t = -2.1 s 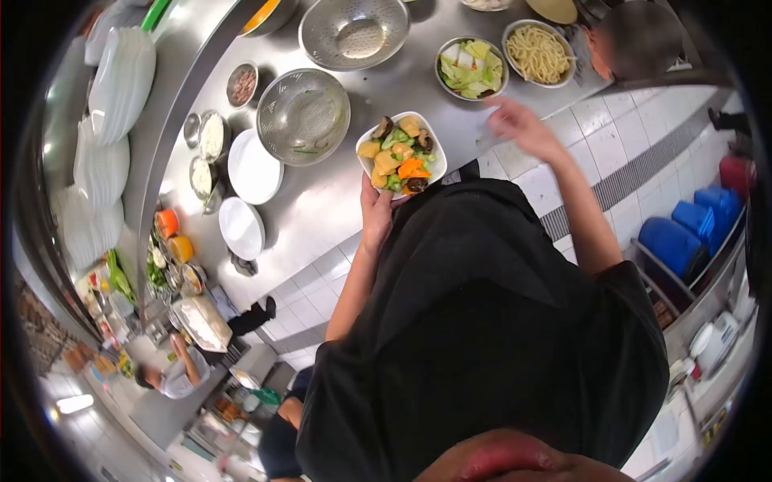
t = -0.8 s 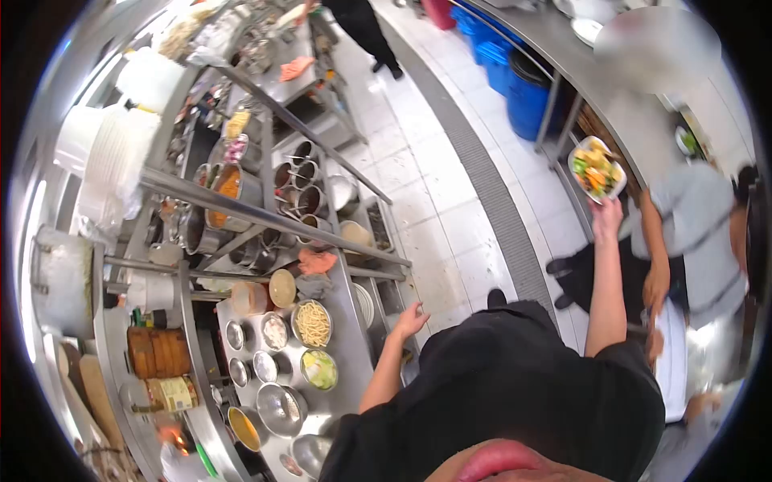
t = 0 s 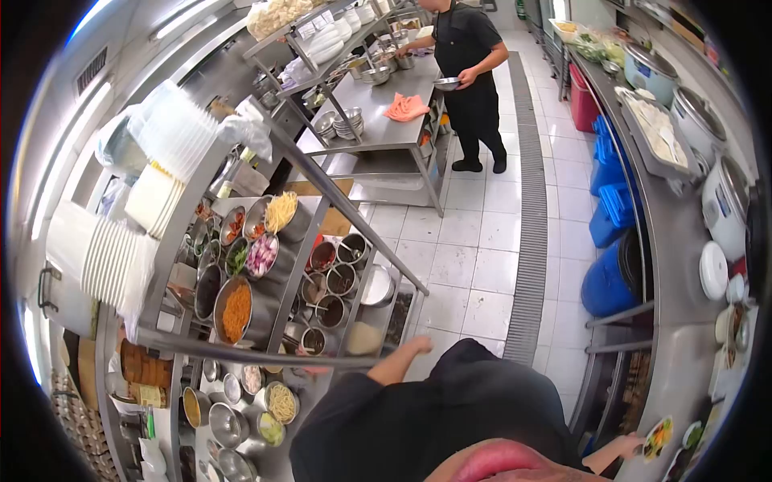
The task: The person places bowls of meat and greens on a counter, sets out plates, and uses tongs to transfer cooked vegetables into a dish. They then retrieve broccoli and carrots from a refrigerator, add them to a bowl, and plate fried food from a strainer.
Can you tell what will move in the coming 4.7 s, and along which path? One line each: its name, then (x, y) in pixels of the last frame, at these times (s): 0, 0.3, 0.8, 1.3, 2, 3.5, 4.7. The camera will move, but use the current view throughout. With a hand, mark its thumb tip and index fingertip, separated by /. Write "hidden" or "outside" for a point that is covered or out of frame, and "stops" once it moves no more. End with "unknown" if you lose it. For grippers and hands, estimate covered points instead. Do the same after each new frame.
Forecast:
steel mixing bowl: (349, 122) (349, 122) (349, 122) (347, 118) (347, 96) (521, 65) (537, 71)
left hand: (428, 348)/(429, 339) (526, 207)/(519, 207) (415, 115)/(411, 110) (365, 112)/(358, 109) (345, 85)/(345, 86) (340, 30)/(336, 22) (427, 27)/(424, 24)
right hand: (644, 429)/(640, 433) (630, 347)/(640, 347) (603, 175)/(606, 168) (575, 196)/(575, 189) (543, 151)/(544, 150) (526, 61)/(521, 64) (542, 64)/(536, 66)

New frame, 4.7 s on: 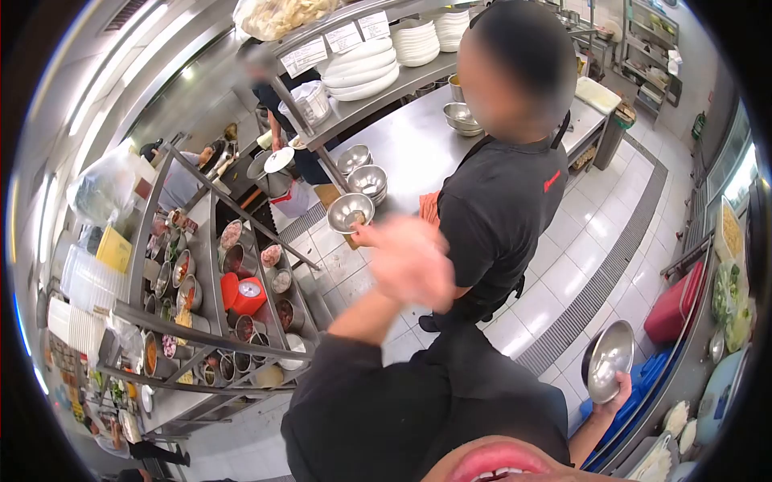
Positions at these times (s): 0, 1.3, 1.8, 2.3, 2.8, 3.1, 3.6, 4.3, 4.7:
steel mixing bowl: (609, 361) (609, 254) (722, 241) (610, 163) (539, 142) (531, 140) (532, 147) (535, 136) (537, 135)
small steel bowl: (367, 181) (367, 181) (367, 181) (367, 181) (367, 181) (367, 174) (349, 186) (349, 177) (413, 174)
steel colander with vegetable scraps: (462, 118) (462, 118) (462, 118) (470, 113) (467, 99) stops
left hand: (421, 246)/(417, 234) (587, 248)/(585, 245) (622, 152)/(605, 131) (487, 116)/(472, 114) (377, 168)/(368, 173) (369, 166)/(362, 174) (343, 197)/(337, 209) (347, 192)/(341, 198) (396, 183)/(388, 189)
right hand: (619, 372)/(618, 355) (646, 311)/(654, 294) (711, 263)/(707, 259) (619, 182)/(617, 181) (552, 156)/(547, 153) (544, 154)/(539, 152) (547, 157)/(545, 159) (549, 147)/(542, 144) (550, 145)/(543, 143)

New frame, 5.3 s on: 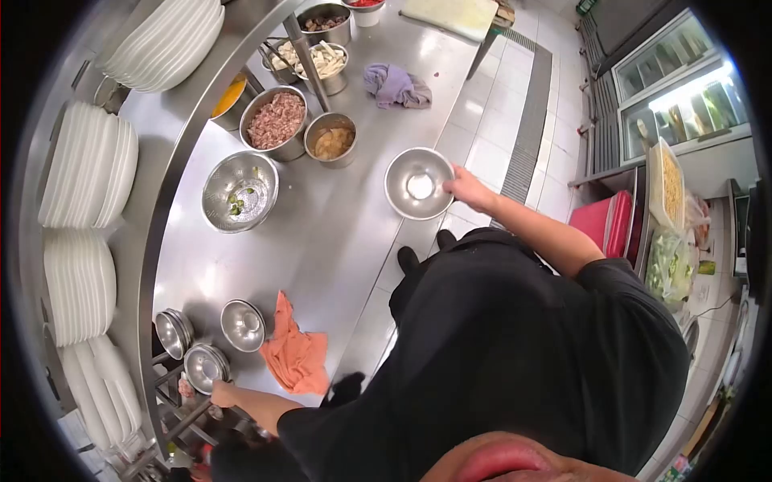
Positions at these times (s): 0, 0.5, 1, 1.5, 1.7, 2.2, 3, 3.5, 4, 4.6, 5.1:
steel mixing bowl: (420, 183) (421, 186) (358, 217) (350, 206) (350, 206) (350, 206) (410, 129) (420, 142) (462, 185) (458, 179) (466, 178)
steel mixing bowl: (205, 368) (202, 368) (203, 370) (195, 367) (280, 271) (379, 143) (379, 101) stops
purple cloth: (396, 86) (396, 86) (396, 86) (383, 85) (402, 97) (380, 130) (406, 71) stops
left hand: (220, 378)/(219, 382) (209, 383)/(208, 395) (214, 389)/(212, 396) (208, 380)/(199, 386) (270, 292)/(264, 291) (354, 142)/(345, 139) (392, 147)/(400, 148) (413, 161)/(411, 163) (469, 200)/(461, 198) (465, 194)/(456, 195) (478, 185)/(466, 199)
right hand: (446, 182)/(435, 163) (449, 187)/(438, 168) (382, 206)/(377, 196) (394, 97)/(389, 78) (403, 91)/(401, 80) (406, 137)/(395, 129) (309, 21)/(304, 20) (316, 31)/(307, 36) (305, 23)/(304, 29) (317, 24)/(308, 25) (335, 25)/(326, 28)

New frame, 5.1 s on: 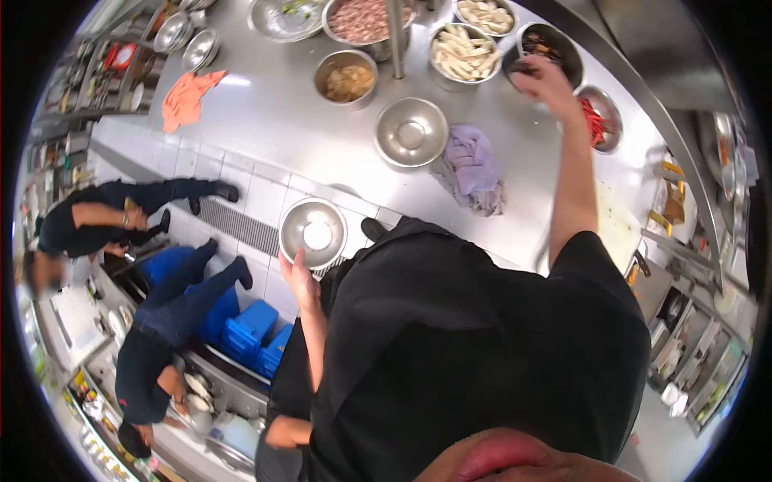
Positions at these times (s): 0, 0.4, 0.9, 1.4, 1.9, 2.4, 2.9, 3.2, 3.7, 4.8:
steel mixing bowl: (312, 234) (313, 241) (310, 250) (317, 243) (316, 245) (326, 241) (332, 229) (333, 231) (334, 233) (317, 249)
handful of brown mushrooms: hidden hidden hidden hidden hidden hidden hidden (552, 76) (550, 76) (407, 132)
left hand: (301, 246)/(290, 234) (300, 254)/(292, 242) (297, 262)/(288, 250) (304, 256)/(297, 243) (302, 255)/(294, 242) (311, 250)/(303, 239) (317, 238)/(310, 224) (318, 241)/(311, 228) (318, 243)/(310, 230) (311, 268)/(288, 251)
right hand: (520, 68)/(520, 59) (568, 47)/(567, 50) (559, 51)/(565, 49) (549, 55)/(552, 54) (542, 47)/(538, 33) (550, 40)/(549, 34) (557, 71)/(559, 65) (555, 73)/(556, 66) (546, 79)/(547, 75) (546, 57)/(548, 53)

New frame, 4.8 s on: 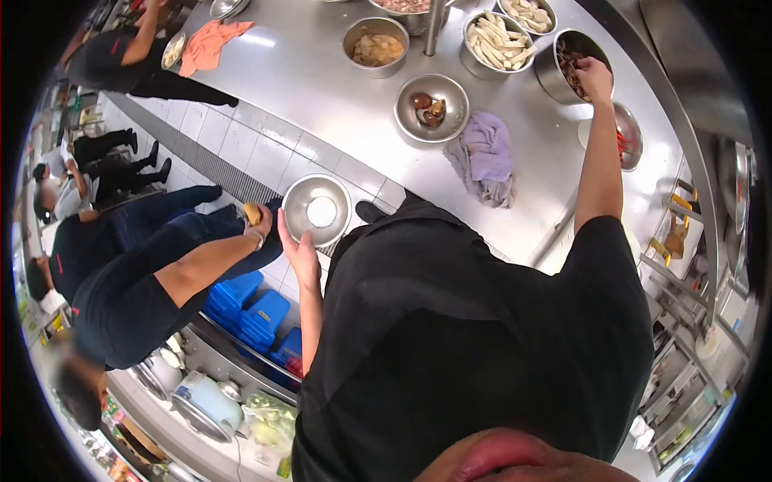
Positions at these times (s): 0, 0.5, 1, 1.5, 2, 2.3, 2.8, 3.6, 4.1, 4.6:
steel mixing bowl: (316, 211) (312, 213) (275, 226) (290, 325) (352, 423) (371, 444) (351, 454) (302, 453) (302, 460) (315, 458)
steel mixing bowl: (432, 108) (432, 107) (301, 199) (300, 310) (355, 413) (375, 439) (355, 449) (304, 443) (302, 449) (307, 450)
handful of brown mushrooms: (428, 108) (422, 110) (292, 204) (298, 313) (355, 414) (372, 439) (352, 450) (306, 445) hidden hidden
handful of broccoli florets: hidden hidden hidden hidden hidden hidden (263, 424) (257, 433) (303, 467) (307, 463)
left hand: (307, 229)/(286, 208) (300, 231)/(296, 209) (270, 243)/(274, 227) (307, 336)/(291, 331) (369, 424)/(361, 424) (385, 445)/(380, 446) (363, 457)/(360, 456) (312, 456)/(305, 452) (305, 460)/(301, 458) (317, 459)/(310, 458)
right hand: (579, 65)/(581, 61) (452, 97)/(458, 74) (316, 180)/(302, 164) (276, 287)/(261, 284) (299, 426)/(290, 430) (268, 440)/(260, 445) (273, 428)/(267, 429) (260, 433)/(251, 432) (303, 460)/(296, 469) (301, 462)/(301, 466)

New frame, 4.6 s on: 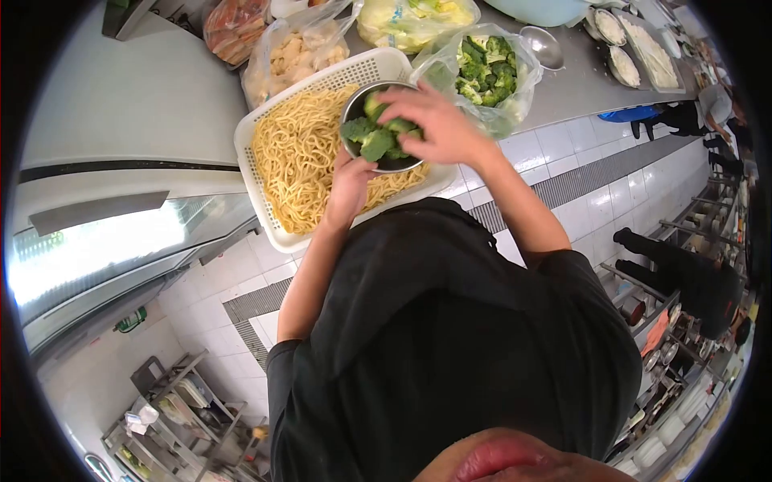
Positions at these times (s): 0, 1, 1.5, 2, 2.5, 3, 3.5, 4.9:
steel mixing bowl: (373, 148) (347, 213) (319, 290) (298, 361) (298, 302) (251, 293) (243, 244) (238, 226)
steel mixing bowl: (386, 127) (360, 228) (326, 297) (304, 363) (306, 309) (263, 298) (252, 247) (246, 228)
handful of broccoli florets: (379, 129) (359, 231) (328, 300) (307, 365) (307, 312) (265, 299) (254, 248) (247, 230)
glass refrigerator door: (127, 247) (127, 247) (127, 247) (202, 272) (237, 372) stops
orange carrot slices: hidden hidden hidden (259, 161) (259, 161) (259, 161) (262, 168) (247, 220)
left hand: (373, 157)/(372, 126) (327, 245)/(331, 232) (324, 321)/(310, 303) (313, 376)/(300, 367) (306, 327)/(297, 308) (267, 314)/(255, 301) (254, 263)/(243, 251) (250, 240)/(242, 232)
right hand: (407, 134)/(390, 116) (462, 72)/(462, 56) (186, 157)/(163, 133) (104, 178)/(84, 136) (185, 265)/(181, 251) (234, 201)/(233, 191) (255, 162)/(249, 155) (259, 167)/(253, 159)

